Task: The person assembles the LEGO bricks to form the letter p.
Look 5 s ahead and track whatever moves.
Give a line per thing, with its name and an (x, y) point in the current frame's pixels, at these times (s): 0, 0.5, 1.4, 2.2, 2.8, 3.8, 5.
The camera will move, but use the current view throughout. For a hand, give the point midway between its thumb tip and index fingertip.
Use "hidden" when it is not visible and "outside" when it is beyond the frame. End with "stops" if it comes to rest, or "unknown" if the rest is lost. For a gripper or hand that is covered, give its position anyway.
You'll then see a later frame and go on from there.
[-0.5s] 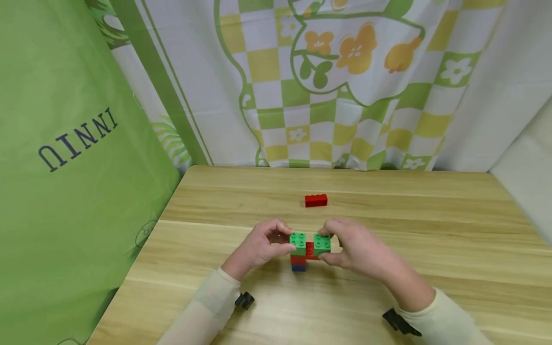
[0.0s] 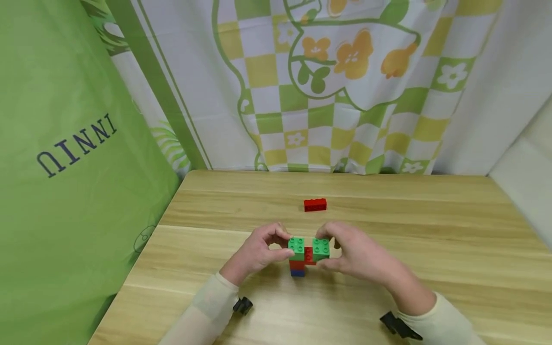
long red LEGO brick: (315, 204) (315, 204) (316, 215) (305, 226) (302, 240) (304, 243) (304, 224)
left hand: (296, 247) (296, 248) (294, 248) (295, 247) (296, 246) (297, 245) (301, 223)
right hand: (320, 252) (327, 203) (325, 216) (315, 230) (311, 246) (312, 249) (314, 212)

